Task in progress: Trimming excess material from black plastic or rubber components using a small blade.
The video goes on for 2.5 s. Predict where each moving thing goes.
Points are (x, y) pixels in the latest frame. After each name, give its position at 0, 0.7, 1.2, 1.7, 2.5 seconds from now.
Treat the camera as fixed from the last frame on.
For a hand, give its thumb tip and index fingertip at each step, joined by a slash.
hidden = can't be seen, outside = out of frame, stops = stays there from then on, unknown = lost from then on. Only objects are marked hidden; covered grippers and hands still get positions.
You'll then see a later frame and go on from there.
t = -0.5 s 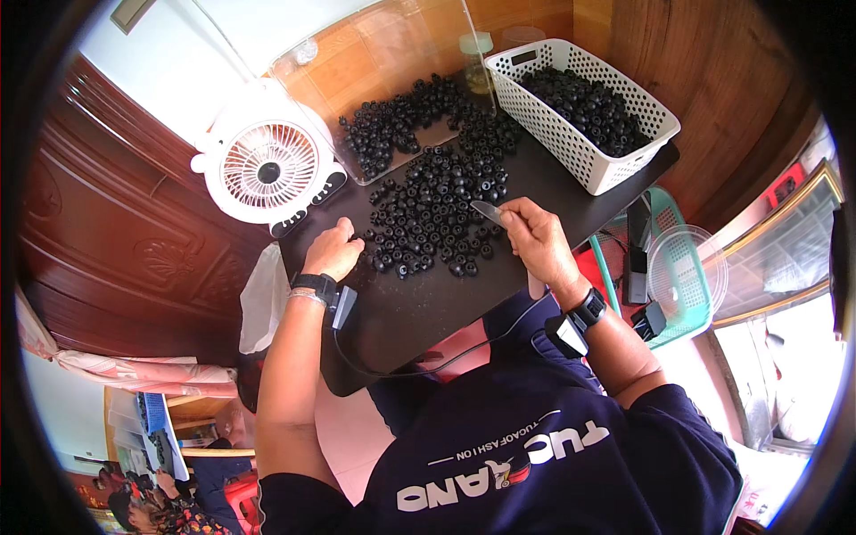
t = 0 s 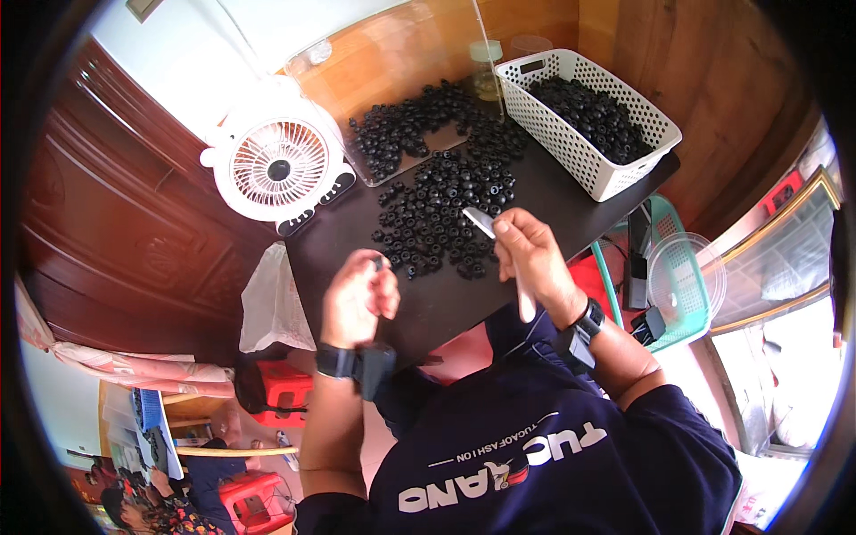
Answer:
small knife with pale pink handle: (506, 251) (447, 295) (447, 294) (462, 302) (456, 299)
small black plastic component: (377, 263) (409, 277) (432, 287) (428, 293) (420, 304)
left hand: (364, 262)/(381, 258) (430, 295)/(439, 297) (421, 282)/(441, 272) (439, 307)/(446, 308) (405, 300)/(438, 292)
right hand: (500, 222)/(493, 235) (439, 268)/(437, 285) (441, 269)/(436, 282) (446, 272)/(445, 288) (448, 285)/(431, 288)

